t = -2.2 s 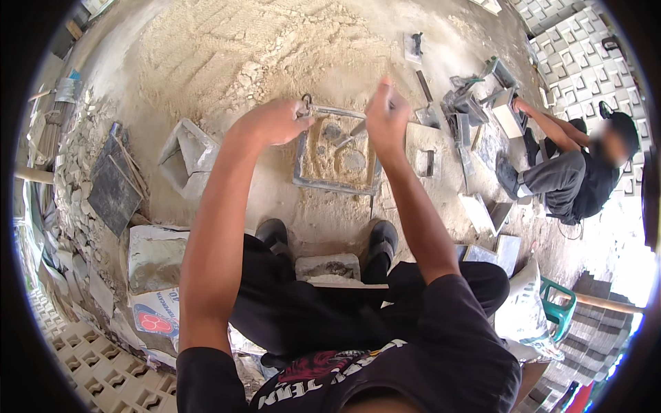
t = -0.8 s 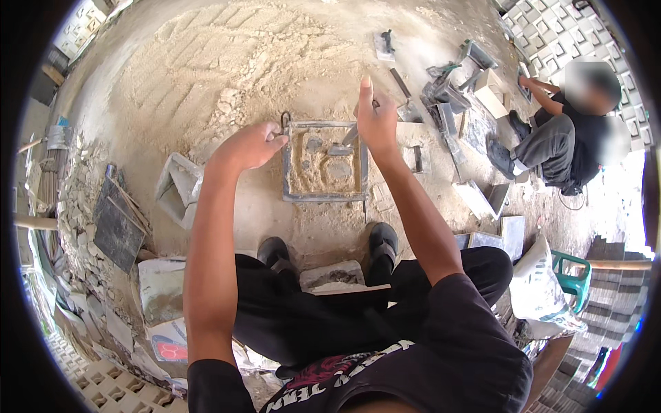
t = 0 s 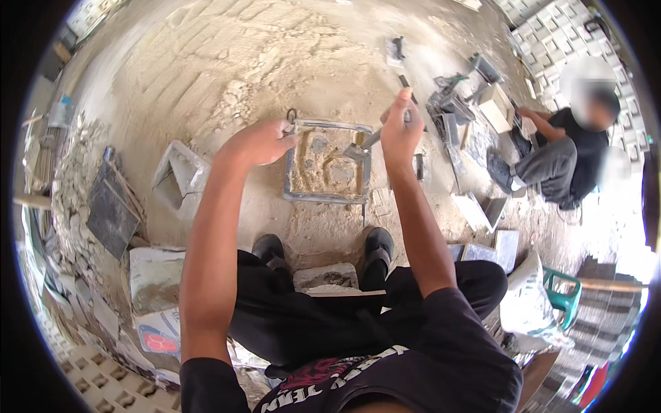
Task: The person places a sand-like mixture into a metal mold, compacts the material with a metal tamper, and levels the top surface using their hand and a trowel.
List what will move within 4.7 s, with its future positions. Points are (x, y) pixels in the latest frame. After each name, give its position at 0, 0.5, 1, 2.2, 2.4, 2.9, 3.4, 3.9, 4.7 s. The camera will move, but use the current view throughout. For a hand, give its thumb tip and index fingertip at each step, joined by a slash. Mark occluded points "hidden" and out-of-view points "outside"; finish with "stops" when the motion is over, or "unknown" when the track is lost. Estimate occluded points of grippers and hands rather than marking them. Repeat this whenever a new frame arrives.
metal tamper with flat head: (371, 140) (349, 143) (320, 143) (360, 128) (367, 119) (379, 122) (338, 112) (336, 112) (344, 130)
right hand: (393, 94)/(384, 119) (368, 96)/(359, 121) (332, 87)/(330, 109) (398, 79)/(392, 110) (409, 71)/(400, 101) (415, 82)/(403, 105) (355, 70)/(349, 90) (345, 68)/(342, 92) (368, 74)/(363, 93)

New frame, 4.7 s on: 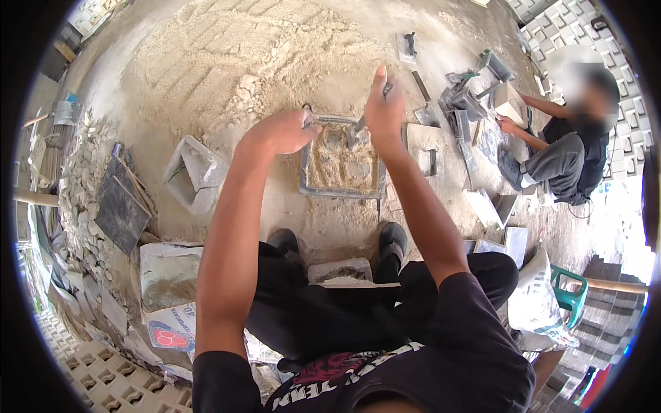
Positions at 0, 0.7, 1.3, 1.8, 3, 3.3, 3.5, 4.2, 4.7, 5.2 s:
metal tamper with flat head: (360, 125) (380, 129) (364, 140) (421, 151) (404, 167) (410, 169) (410, 170) (399, 174) (394, 170) (394, 170)
square press plate with handle: (427, 157) (427, 157) (427, 157) (427, 157) (427, 157) (427, 157) (427, 157) (427, 157) (436, 147) (419, 124)
left hand: (319, 130)/(302, 121) (318, 132)/(302, 119) (319, 131)/(304, 118) (332, 125)/(323, 123) (362, 146)/(349, 122) (380, 168)/(374, 144) (345, 145)/(335, 123) (313, 136)/(291, 126) (315, 138)/(295, 123) (302, 124)/(288, 129)
right hand: (384, 69)/(379, 88) (398, 79)/(396, 106) (360, 88)/(366, 114) (401, 80)/(403, 105) (393, 134)/(394, 116) (402, 135)/(406, 121) (400, 136)/(407, 122) (387, 149)/(387, 135) (421, 158)/(433, 153) (414, 132)/(424, 136)

